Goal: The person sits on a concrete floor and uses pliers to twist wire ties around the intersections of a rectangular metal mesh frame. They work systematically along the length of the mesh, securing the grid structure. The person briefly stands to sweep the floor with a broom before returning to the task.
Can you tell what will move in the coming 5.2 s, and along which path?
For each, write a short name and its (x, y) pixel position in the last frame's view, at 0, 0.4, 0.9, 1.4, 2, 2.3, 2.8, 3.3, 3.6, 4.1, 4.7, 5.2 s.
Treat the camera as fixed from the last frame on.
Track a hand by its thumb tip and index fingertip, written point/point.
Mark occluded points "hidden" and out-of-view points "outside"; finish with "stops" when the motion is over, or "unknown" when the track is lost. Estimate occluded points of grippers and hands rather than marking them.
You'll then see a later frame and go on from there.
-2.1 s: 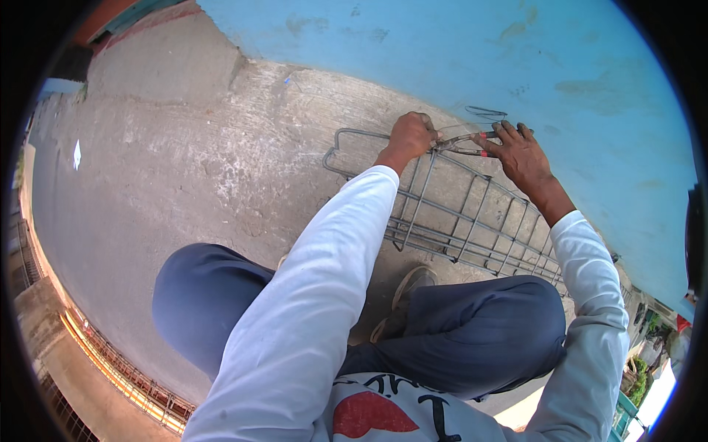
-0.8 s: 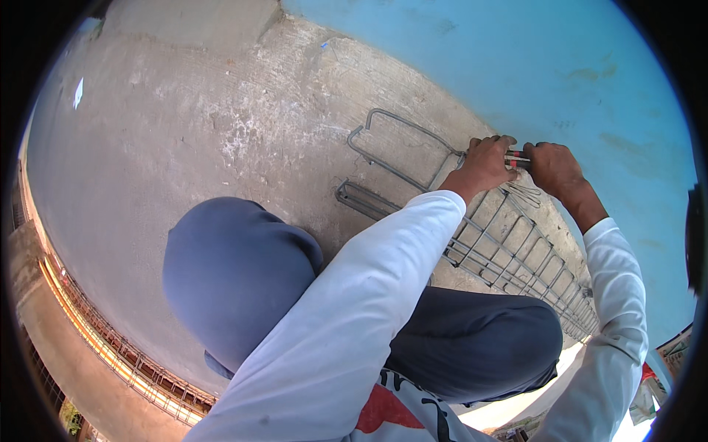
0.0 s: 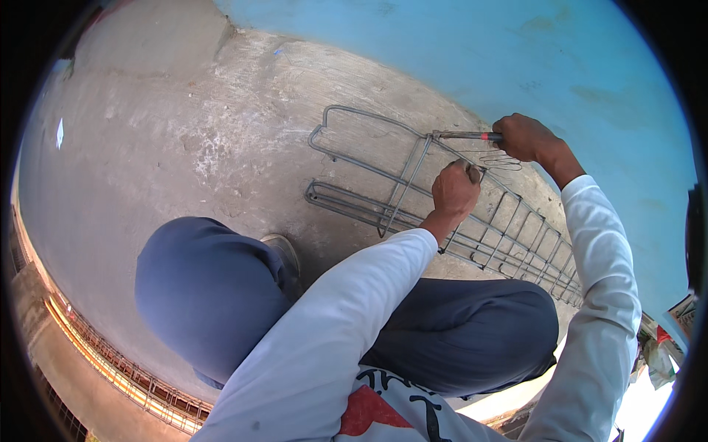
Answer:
pliers with red and black handles: (473, 136) (473, 133) (472, 132) (471, 136) (481, 148) (478, 157) (476, 146) (476, 144) (475, 156) (477, 158) (477, 138) (478, 151)
long thin tie wire: (496, 160) (492, 163) (491, 154) (484, 151) (498, 125) (498, 147) (493, 113) (500, 90) (483, 105) (488, 131) (493, 163) (477, 172)
left hand: (475, 170)/(469, 162) (484, 160)/(493, 151) (488, 179)/(481, 167) (493, 154)/(492, 142) (463, 118)/(468, 123) (470, 133)/(472, 139) (463, 119)/(467, 124) (458, 117)/(470, 126) (461, 128)/(469, 139) (449, 120)/(475, 131) (457, 117)/(473, 127) (460, 130)/(467, 142)
right hand: (501, 143)/(504, 142) (500, 142)/(504, 141) (501, 144)/(508, 149) (506, 148)/(511, 154) (494, 159)/(507, 168) (485, 173)/(494, 185) (506, 160)/(499, 137) (497, 163)/(506, 156) (494, 177)/(503, 172) (486, 161)/(490, 172) (515, 145)/(511, 136) (511, 163)/(507, 153)

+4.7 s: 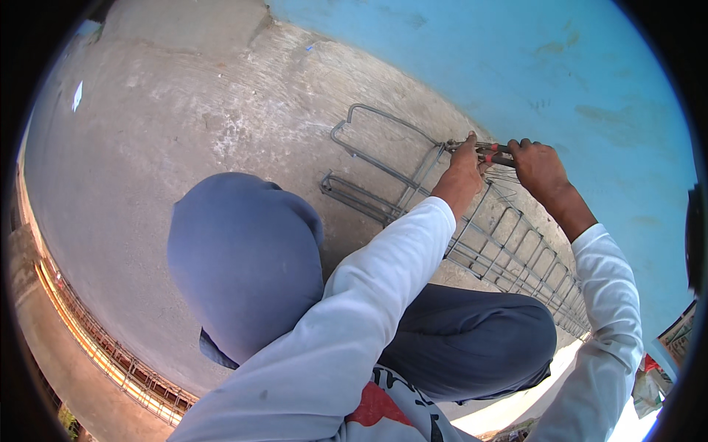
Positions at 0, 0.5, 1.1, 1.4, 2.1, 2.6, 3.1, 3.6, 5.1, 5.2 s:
pliers with red and black handles: (487, 152) (487, 166) (489, 169) (489, 154) (489, 154) (486, 148) (484, 158) (490, 164) (493, 261) (496, 257)
long thin tie wire: (500, 177) (483, 184) (481, 205) (499, 153) (499, 169) (497, 169) (500, 146) (492, 153) (497, 277) (492, 281)
left hand: (470, 131)/(484, 142) (472, 143)/(476, 156) (461, 138)/(474, 142) (460, 131)/(474, 135) (457, 129)/(480, 134) (458, 129)/(478, 141) (455, 135)/(477, 137) (463, 128)/(476, 136) (534, 216)/(518, 236) (531, 222)/(514, 242)
right hand: (522, 161)/(519, 152) (516, 179)/(513, 170) (506, 184)/(513, 172) (524, 163)/(520, 147) (512, 172)/(513, 142) (512, 151)/(518, 142) (508, 178)/(513, 159) (507, 169)/(516, 196) (505, 267)/(509, 258) (507, 261)/(500, 252)

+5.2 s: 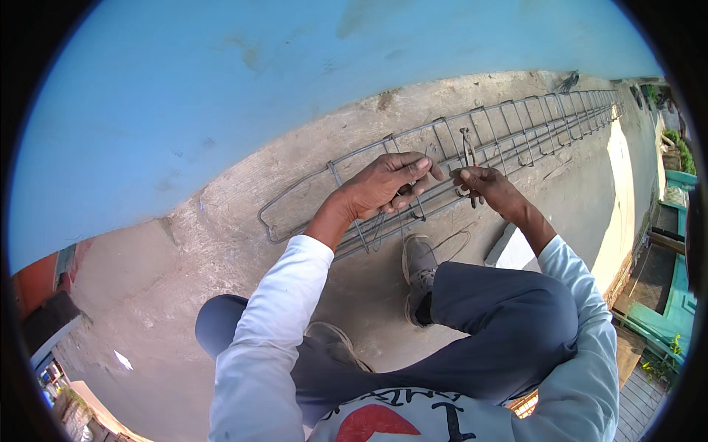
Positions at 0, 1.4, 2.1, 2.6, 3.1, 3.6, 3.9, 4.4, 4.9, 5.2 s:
long thin tie wire: (445, 234) (438, 240) (446, 265) (369, 289) (356, 295) (361, 293) (363, 295) (366, 286) (366, 290) (372, 289)
left hand: (428, 158)/(436, 182) (443, 211)/(443, 220) (392, 213)/(382, 210) (371, 239)/(361, 236) (368, 235)/(362, 236) (373, 235)/(364, 238) (374, 235)/(365, 241) (373, 238)/(362, 237) (370, 244)/(358, 230) (366, 239)/(362, 218)
right hand: (466, 178)/(458, 172) (468, 171)/(447, 171) (444, 181)/(439, 175) (381, 252)/(379, 248) (359, 242)/(369, 233) (362, 240)/(365, 234) (364, 242)/(366, 235) (373, 246)/(372, 235) (368, 238)/(364, 229) (370, 238)/(367, 233)

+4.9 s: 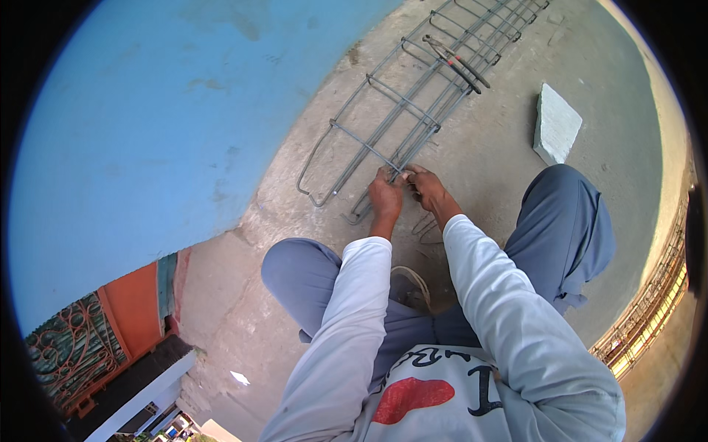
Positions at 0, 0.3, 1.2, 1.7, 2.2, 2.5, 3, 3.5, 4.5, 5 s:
long thin tie wire: (425, 223) (430, 220) (436, 214) (432, 213) (433, 209) (436, 208) (430, 189) (432, 195) (431, 197) (439, 207)
right hand: (406, 173)/(401, 168) (407, 172)/(403, 170) (411, 171)/(405, 167) (407, 169)/(404, 171) (407, 169)/(406, 174) (402, 168)/(409, 176) (403, 171)/(409, 171) (406, 174)/(411, 172) stops

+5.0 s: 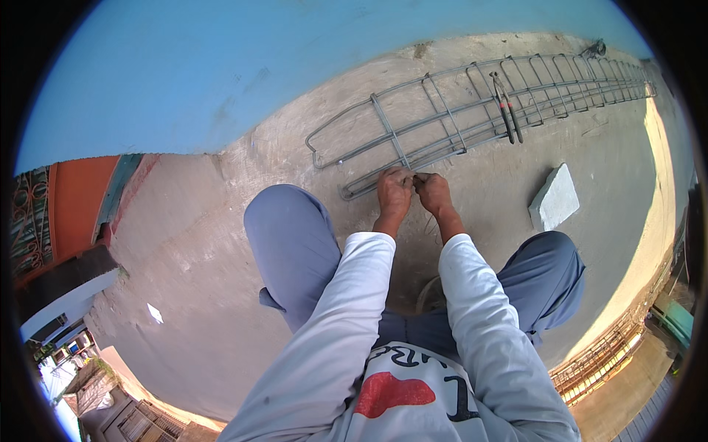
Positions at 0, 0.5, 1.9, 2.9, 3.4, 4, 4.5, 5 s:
pliers with red and black handles: (506, 106) (506, 106) (509, 105) (447, 137) (441, 167) (443, 173) (439, 199) (444, 194)
long thin tie wire: (428, 219) (440, 200) (457, 191) (457, 193) (466, 188) (457, 191) (445, 223) (446, 220)
left hand: (409, 179)/(411, 172) (416, 178)/(410, 165) (404, 167)/(401, 167) (396, 155)/(396, 160) (411, 144)/(414, 148) (409, 141)/(413, 148) (402, 138)/(407, 146) (410, 186)/(401, 173)
right hand: (417, 181)/(416, 179) (423, 174)/(426, 176) (514, 126)/(519, 112) (470, 153)/(454, 135) (469, 162)/(450, 155) (469, 175)/(461, 163) (463, 215)/(465, 199) (464, 206)/(463, 189)

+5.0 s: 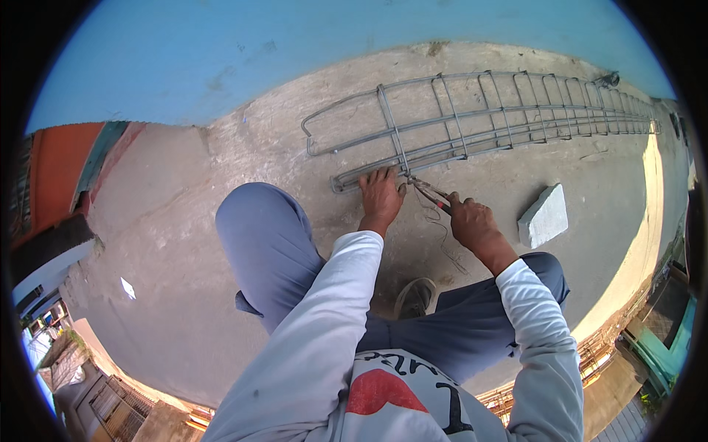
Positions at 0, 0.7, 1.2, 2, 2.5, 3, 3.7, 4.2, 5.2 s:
pliers with red and black handles: (438, 198) (431, 199) (428, 210) (427, 225) (429, 221) (436, 218) (441, 210) stops
long thin tie wire: (436, 223) (430, 223) (415, 230) (434, 218) (462, 224) (465, 220) (435, 218) (449, 216) (470, 221)
left hand: (403, 184)/(396, 169) (399, 131)/(405, 144) (394, 128)/(404, 140) (426, 177)/(427, 181) (427, 178)/(433, 184) (427, 173)/(434, 178) (431, 174)/(433, 181) (425, 171)/(436, 175) (433, 175)/(439, 179)
right hand: (456, 212)/(457, 195) (449, 217)/(452, 203) (441, 230)/(443, 217) (430, 232)/(430, 238) (436, 227)/(429, 240) (442, 224)/(440, 229) (449, 233)/(459, 218) (450, 219)/(443, 230) (444, 226)/(439, 241)

